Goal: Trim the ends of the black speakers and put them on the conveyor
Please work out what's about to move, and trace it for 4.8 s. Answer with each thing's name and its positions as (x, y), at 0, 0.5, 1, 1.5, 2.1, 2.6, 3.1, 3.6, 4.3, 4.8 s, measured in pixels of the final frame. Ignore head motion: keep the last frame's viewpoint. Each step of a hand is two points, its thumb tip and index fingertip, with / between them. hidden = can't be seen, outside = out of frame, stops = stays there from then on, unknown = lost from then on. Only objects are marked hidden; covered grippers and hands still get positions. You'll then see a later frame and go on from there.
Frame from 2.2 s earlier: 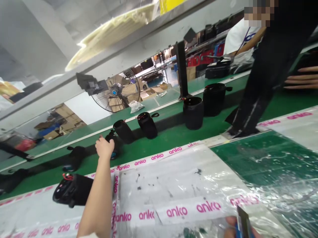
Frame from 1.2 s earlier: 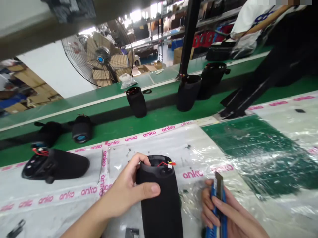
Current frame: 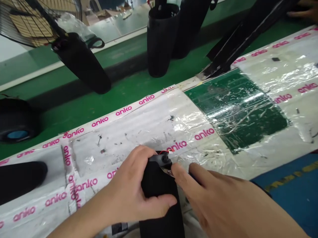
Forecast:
blue utility knife: (180, 176) (188, 175) (179, 171) (180, 194) (168, 183) (178, 177) (181, 186) (167, 191) (172, 188) (166, 181)
black cylindrical speaker: (160, 197) (159, 195) (146, 202) (136, 207) (138, 205) (120, 200) (126, 204) (129, 206) (128, 208) (129, 209)
left hand: (169, 197)/(161, 162) (167, 194)/(160, 157) (146, 187)/(151, 160) (156, 208)/(139, 165) (152, 195)/(154, 163) (125, 174)/(146, 157) (141, 203)/(144, 159) (141, 202)/(153, 153) (144, 198)/(157, 158) (141, 191)/(156, 163)
right hand: (203, 197)/(172, 170) (207, 197)/(175, 171) (200, 177)/(181, 170) (198, 199)/(175, 188) (192, 198)/(169, 177) (185, 181)/(170, 172) (186, 190)/(172, 181) (183, 196)/(163, 182) (182, 203)/(158, 181) (180, 197)/(158, 178)

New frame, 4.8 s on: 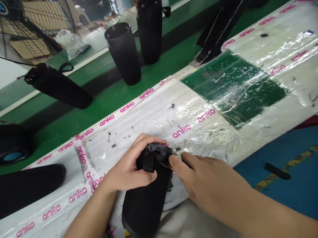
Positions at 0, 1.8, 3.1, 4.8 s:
blue utility knife: (176, 162) (181, 166) hidden (206, 154)
black cylindrical speaker: (147, 190) (150, 193) (101, 135) (83, 94)
black cylindrical speaker: (59, 87) (59, 87) (59, 87) (169, 178)
left hand: (155, 172)/(165, 143) (159, 173)/(159, 145) (95, 130)/(92, 127) (170, 171)/(155, 136)
right hand: (192, 174)/(169, 160) (211, 175)/(186, 162) unknown

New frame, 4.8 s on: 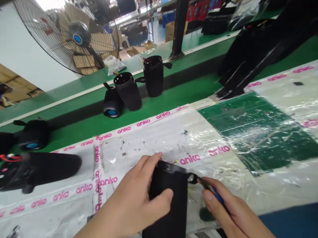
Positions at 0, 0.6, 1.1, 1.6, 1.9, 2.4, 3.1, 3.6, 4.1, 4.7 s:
blue utility knife: (213, 191) (211, 192) (203, 191) (202, 191) (217, 207) (265, 208) (204, 191) (215, 193) (200, 191) (214, 196)
black cylindrical speaker: (168, 200) (183, 204) (183, 201) (184, 199) (189, 207) (177, 205) (184, 204) (183, 202) (182, 202) (189, 213)
left hand: (170, 194)/(163, 155) (195, 219)/(188, 167) (197, 219)/(189, 166) (195, 211)/(193, 166) (199, 219)/(203, 175) (180, 200)/(181, 156) (193, 211)/(193, 175) (193, 209)/(192, 177) (194, 205)/(192, 173) (197, 199)/(190, 165)
right hand: (205, 195)/(196, 177) (212, 191)/(202, 184) (221, 197)/(201, 184) (220, 199)/(200, 185) (249, 220)/(215, 202) (249, 195)/(235, 184) (235, 218)/(200, 184) (229, 212)/(198, 182) (229, 214)/(199, 186) (243, 210)/(212, 192)

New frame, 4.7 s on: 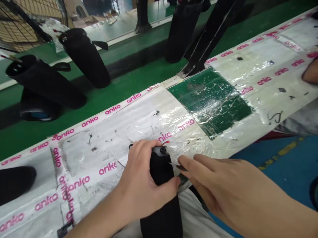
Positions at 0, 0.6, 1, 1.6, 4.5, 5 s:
blue utility knife: (182, 168) (171, 166) (170, 166) (170, 161) hidden hidden
black cylindrical speaker: (161, 192) (162, 183) (161, 181) (161, 186) (102, 80) (102, 80)
black cylindrical speaker: (47, 82) (47, 82) (47, 82) (47, 82) (137, 181) (134, 185)
left hand: (168, 175)/(161, 145) (162, 183)/(161, 148) (161, 184)/(163, 151) (160, 181)/(162, 148) (126, 171)/(124, 132) (144, 176)/(123, 134)
right hand: (204, 173)/(180, 166) (190, 176)/(169, 160) (194, 181)/(168, 161) (191, 166)/(178, 162) unknown

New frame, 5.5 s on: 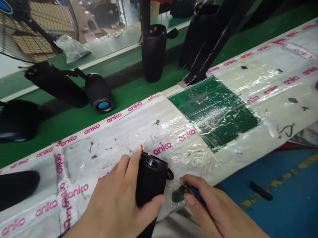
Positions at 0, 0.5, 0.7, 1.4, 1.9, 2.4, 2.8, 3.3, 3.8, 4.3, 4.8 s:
blue utility knife: hidden (174, 179) (172, 180) (176, 171) (183, 180) (169, 178) (169, 177) (168, 176) (171, 184) (175, 194) (173, 187)
black cylindrical speaker: (149, 193) (151, 192) (151, 191) (150, 202) (147, 203) (151, 199) (152, 197) (153, 199) (126, 204) (136, 210) (154, 209)
left hand: (156, 187)/(140, 152) (159, 192)/(145, 150) (159, 193)/(148, 150) (161, 191)/(150, 148) (158, 186)/(146, 149) (159, 189)/(149, 150) (161, 193)/(150, 151) (162, 191)/(150, 152) (136, 180)/(127, 147) (152, 204)/(146, 155) (163, 192)/(159, 174)

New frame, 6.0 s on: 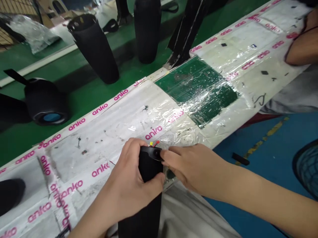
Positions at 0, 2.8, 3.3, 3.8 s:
blue utility knife: (163, 159) hidden hidden (173, 178)
black cylindrical speaker: (146, 190) (60, 95) stops
black cylindrical speaker: (12, 110) (51, 148) (117, 173) (141, 186)
left hand: (155, 170)/(151, 152) outside (90, 162)/(96, 126) (133, 180)/(142, 146)

